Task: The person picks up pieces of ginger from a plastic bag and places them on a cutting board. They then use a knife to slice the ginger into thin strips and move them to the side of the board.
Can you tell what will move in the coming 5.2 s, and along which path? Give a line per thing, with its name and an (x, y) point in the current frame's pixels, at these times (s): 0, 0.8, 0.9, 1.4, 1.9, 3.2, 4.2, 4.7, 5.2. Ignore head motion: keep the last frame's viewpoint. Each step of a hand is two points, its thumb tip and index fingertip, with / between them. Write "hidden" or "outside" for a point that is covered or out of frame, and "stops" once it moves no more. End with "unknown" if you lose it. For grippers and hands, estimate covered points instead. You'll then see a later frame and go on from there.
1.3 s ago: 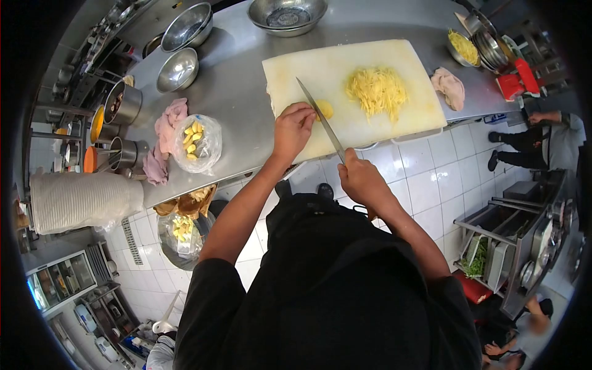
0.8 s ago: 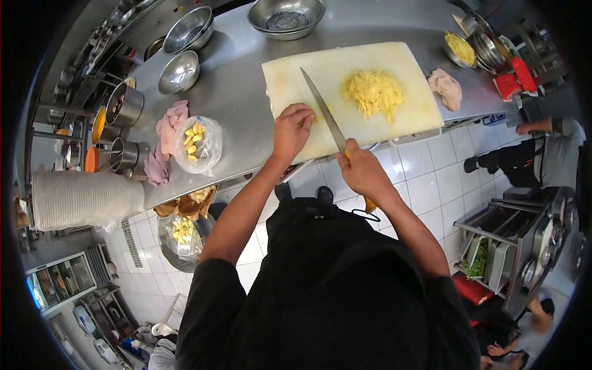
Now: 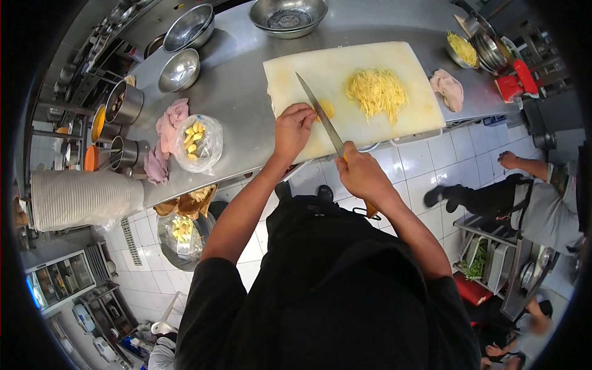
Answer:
large knife with orange handle: (334, 138) (329, 123) (328, 124) (327, 123) (325, 121) (346, 106) (351, 116) (365, 126) (359, 130)
peeled yellow ginger piece: (319, 112) (319, 112) (319, 112) (319, 112) (319, 111) (324, 109) (332, 114) (325, 110) (329, 114)
left hand: (313, 114)/(314, 110) (313, 115)/(314, 114) (314, 114)/(314, 111) (314, 116)/(314, 114) (314, 116)/(315, 114) (324, 121)/(320, 109) (326, 112)/(328, 106) (314, 107)/(311, 105) (327, 112)/(330, 106)
right hand: (339, 159)/(349, 157) (332, 136)/(338, 136) (331, 138)/(337, 139) (332, 138)/(338, 139) (329, 138)/(335, 136) (350, 127)/(353, 112) (363, 147)/(366, 130) (377, 162)/(381, 144) (380, 168)/(380, 152)

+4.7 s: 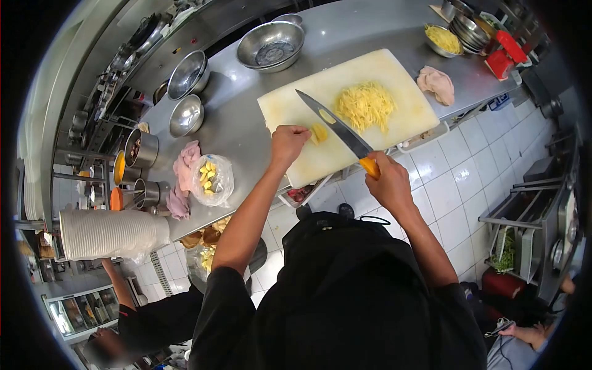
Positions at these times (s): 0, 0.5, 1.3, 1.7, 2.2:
left hand: (308, 133)/(305, 131) (316, 137)/(318, 131) (309, 134)/(307, 127) (318, 139)/(322, 134) (320, 141)/(324, 134)
right hand: (371, 174)/(371, 156) (373, 179)/(370, 164) (377, 182)/(377, 164) stops

